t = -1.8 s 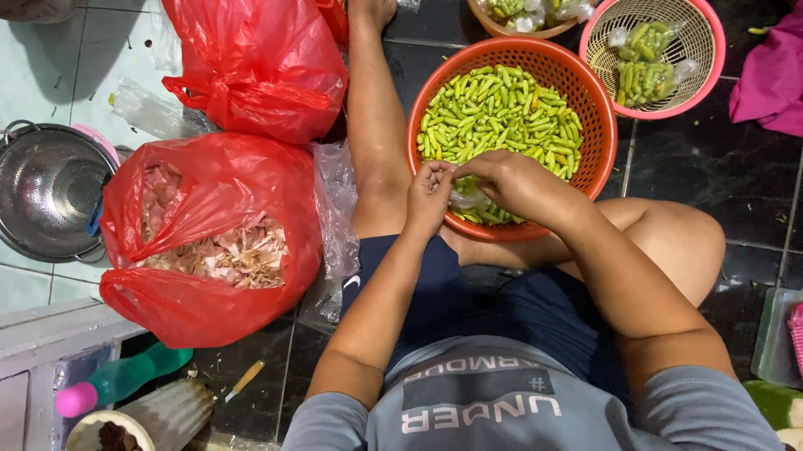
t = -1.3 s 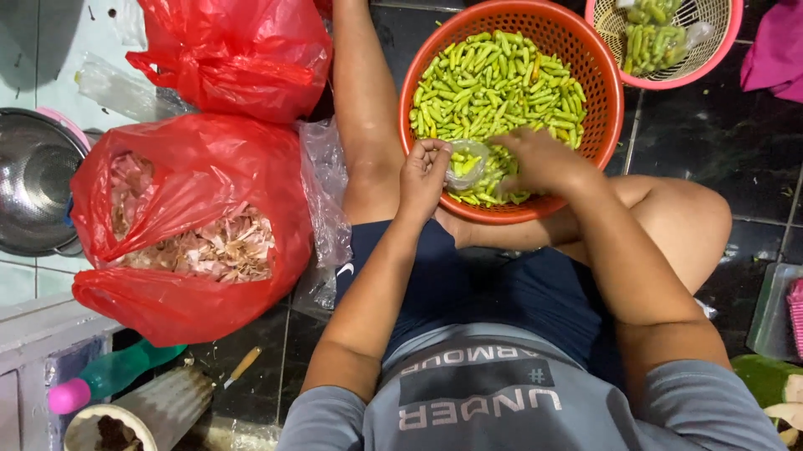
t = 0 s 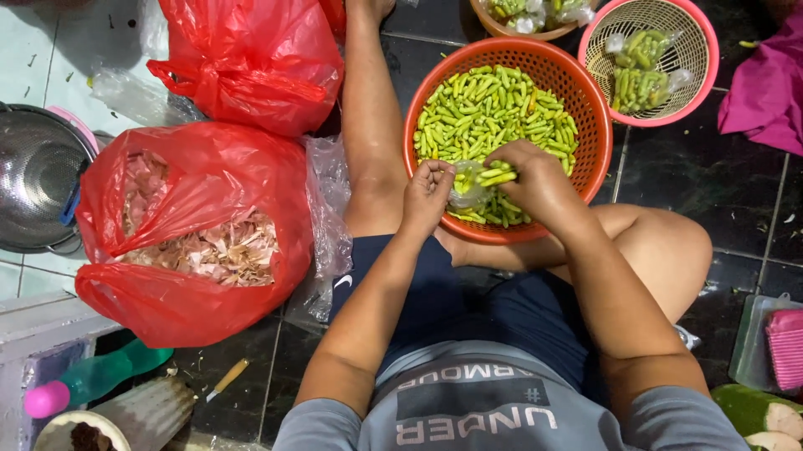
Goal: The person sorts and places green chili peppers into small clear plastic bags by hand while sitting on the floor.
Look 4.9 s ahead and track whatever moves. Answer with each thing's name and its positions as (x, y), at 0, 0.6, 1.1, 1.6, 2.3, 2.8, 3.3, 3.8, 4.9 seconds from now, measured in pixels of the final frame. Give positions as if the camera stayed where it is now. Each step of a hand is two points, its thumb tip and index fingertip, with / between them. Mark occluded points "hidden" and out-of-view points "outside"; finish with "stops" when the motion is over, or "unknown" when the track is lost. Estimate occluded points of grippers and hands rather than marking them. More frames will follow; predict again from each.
small clear plastic bag of green chilies: (468, 184) (467, 193) (465, 197) (470, 196) (485, 206) (488, 204) (485, 217) (488, 194) (476, 178)
handful of green chilies: (497, 174) (473, 181) hidden hidden hidden hidden hidden hidden hidden
left hand: (452, 172)/(452, 169) (452, 173)/(452, 170) (451, 173)/(454, 170) (463, 182)/(462, 175) (476, 202)/(474, 189) (483, 236)/(479, 204) (483, 231)/(486, 219) (480, 226)/(477, 184) (455, 203)/(462, 220)
right hand: (499, 183)/(487, 162) (488, 184)/(469, 172) (469, 187)/(468, 180) (471, 194)/(478, 179) (489, 190)/(494, 182) (503, 194)/(509, 179) (529, 180)/(527, 170) (659, 127)/(668, 90) (499, 180)/(500, 220)

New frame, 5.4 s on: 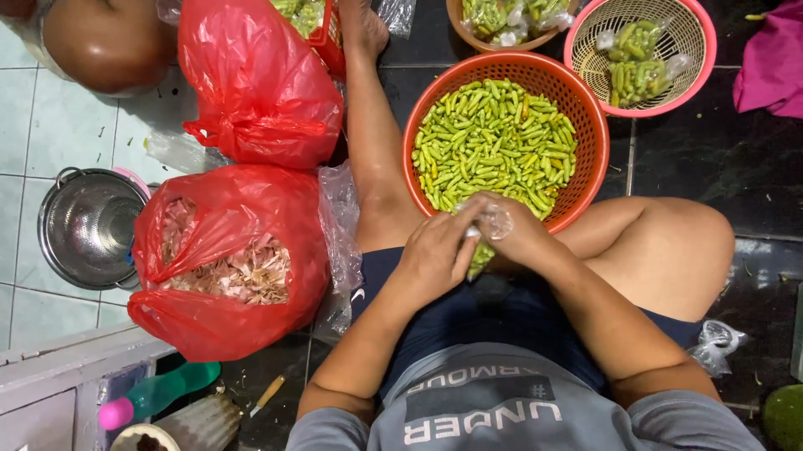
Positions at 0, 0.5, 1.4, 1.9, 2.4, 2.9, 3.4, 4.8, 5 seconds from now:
small clear plastic bag of green chilies: (484, 246) (479, 248) (468, 238) (467, 230) (467, 146) (485, 17) hidden hidden hidden
small clear plastic bag for green chilies: hidden hidden hidden hidden hidden (335, 222) (397, 200) (454, 198) (439, 210)
left hand: (475, 237)/(487, 194) (453, 215)/(431, 178) (470, 239)/(471, 219) (458, 239)/(455, 206) (388, 230)/(367, 202) (347, 251)/(333, 253) (380, 192)/(357, 165) (454, 220)/(449, 225) (423, 196)/(434, 183)
right hand: (474, 221)/(464, 210) (467, 231)/(464, 227) (459, 231)/(465, 212) (466, 236)/(462, 206) (474, 115)/(485, 100) (486, 113)/(489, 97) (443, 217)/(436, 185) (483, 205)/(477, 212) (476, 246)/(469, 250)

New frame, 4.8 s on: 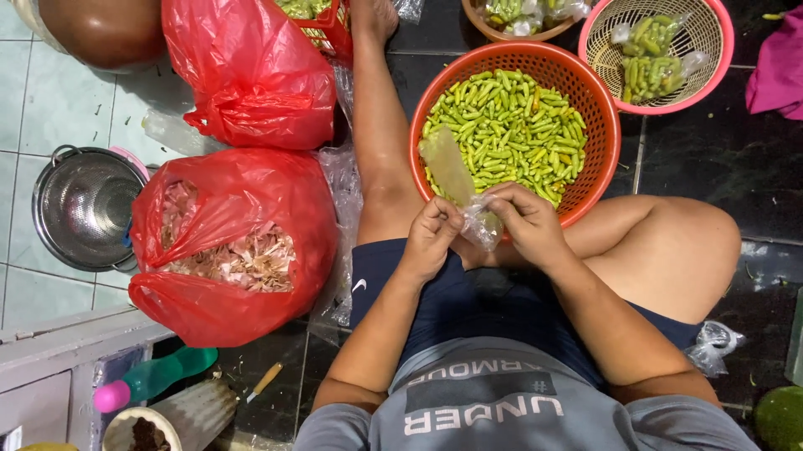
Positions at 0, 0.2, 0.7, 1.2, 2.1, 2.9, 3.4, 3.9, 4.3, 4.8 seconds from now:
small clear plastic bag for green chilies: (462, 194) (446, 206) (494, 226) (468, 183) (450, 166) (479, 173) (470, 187) (478, 198) (474, 205) (472, 205)
left hand: (461, 216)/(456, 221) (430, 191)/(441, 178) (469, 187)/(482, 174) (428, 183)/(428, 164) (476, 214)/(477, 221) (485, 220)/(471, 214) (472, 222)/(463, 214) (474, 229)/(463, 204) (466, 221)/(454, 198) (470, 219)/(453, 197)
right hand: (491, 202)/(485, 209) (483, 244)/(475, 248) (521, 251)/(518, 163) (506, 227)/(503, 221) (476, 216)/(479, 195) (512, 184)/(511, 172) (488, 207)/(488, 203) (498, 190)/(497, 178) (485, 211)/(485, 195) (480, 219)/(486, 205)

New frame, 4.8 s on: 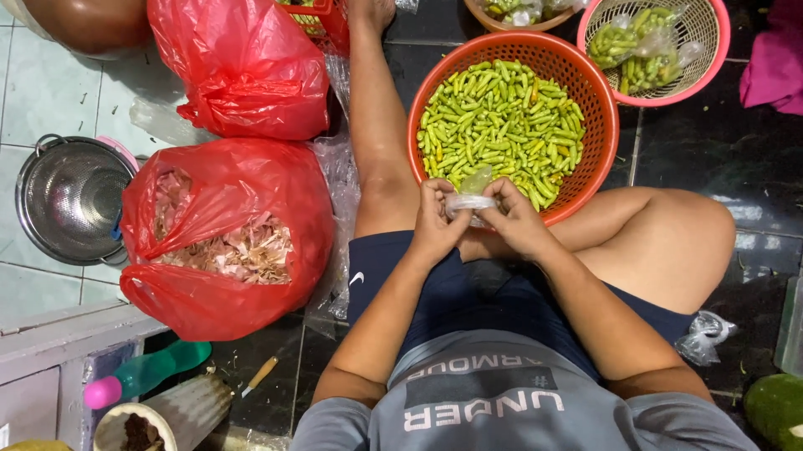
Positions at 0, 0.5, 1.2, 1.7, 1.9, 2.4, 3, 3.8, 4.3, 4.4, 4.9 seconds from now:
small clear plastic bag for green chilies: (470, 198) (483, 191) (467, 224) (442, 197) (443, 191) (465, 179) (471, 173) (470, 175) (465, 171) stops
handful of green chilies: hidden hidden hidden hidden hidden (504, 138) (509, 132) (463, 154) hidden hidden hidden
left hand: (468, 211)/(451, 189) (470, 210)/(467, 195) (487, 250)/(488, 184) (467, 209)/(443, 169) (470, 202)/(434, 158) (490, 195)/(453, 147) (490, 190)/(460, 144) (491, 188)/(457, 143) stops
right hand: (478, 212)/(484, 198) (496, 206)/(498, 181) (478, 237)/(468, 213) (463, 188)/(468, 122) (461, 180)/(465, 126) (479, 173)/(481, 144) (510, 145)/(503, 128) (448, 163)/(442, 144) (490, 134)/(478, 129) (507, 165)/(516, 142) (509, 200)/(519, 161)

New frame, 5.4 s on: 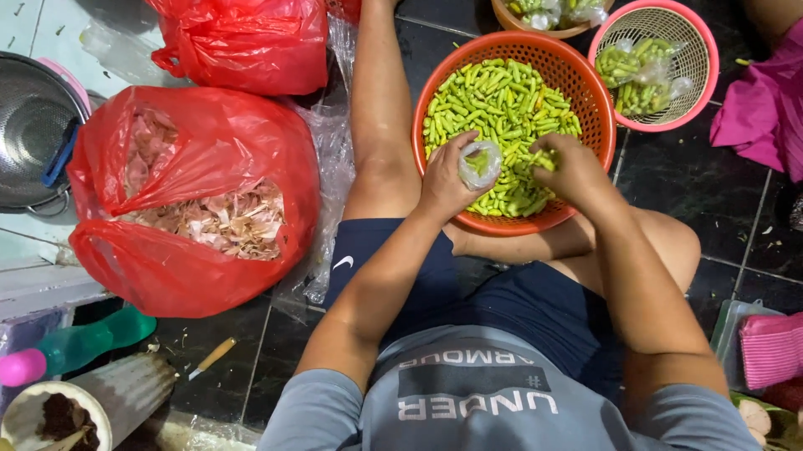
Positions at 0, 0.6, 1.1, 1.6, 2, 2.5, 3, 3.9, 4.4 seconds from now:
small clear plastic bag for green chilies: (479, 163) (478, 167) (471, 157) (477, 161) (480, 169) (486, 170) (482, 170) (481, 169) (495, 174)
handful of green chilies: (542, 159) (488, 161) hidden hidden hidden hidden hidden hidden hidden
handful of green chilies: hidden hidden hidden hidden (505, 186) (539, 153) (496, 160) hidden hidden
left hand: (498, 183)/(473, 132) (494, 184)/(475, 132) (493, 172)/(465, 127) (493, 179)/(470, 129) (498, 187)/(479, 134) (495, 192)/(486, 138) (495, 187)/(483, 134) (501, 190)/(476, 128) (479, 173)/(494, 172)
right hand: (532, 174)/(536, 152) (500, 172)/(489, 160) (517, 138)/(510, 128) (479, 212)/(502, 174) (498, 200)/(505, 176) (531, 173)/(529, 149) (498, 176)/(494, 152) (501, 160)/(502, 152) (543, 111)/(554, 101)

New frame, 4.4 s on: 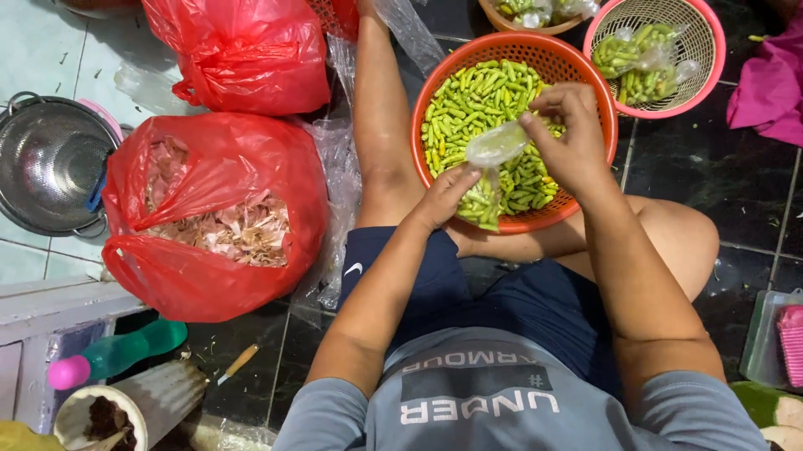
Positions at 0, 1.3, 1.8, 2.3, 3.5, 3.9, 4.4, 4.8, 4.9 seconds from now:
small clear plastic bag for green chilies: (487, 179) (497, 190) (500, 188) (511, 176) (532, 257) (516, 269) (484, 251) (487, 220) (489, 224)
left hand: (474, 179)/(489, 177) (488, 212)/(491, 196) (490, 216)/(494, 198) (467, 173)/(467, 156) (534, 297)/(566, 230) (513, 293)/(527, 224) (467, 268)/(447, 203) (456, 191)/(421, 172) (467, 199)/(420, 153)
right hand: (524, 116)/(535, 105) (654, 50)/(655, 45) (651, 46)/(656, 39) (516, 138)/(499, 152) (462, 230)/(469, 221) (496, 251)/(478, 242) (473, 236)/(465, 229) (475, 213)/(472, 202) (476, 219)/(471, 206)

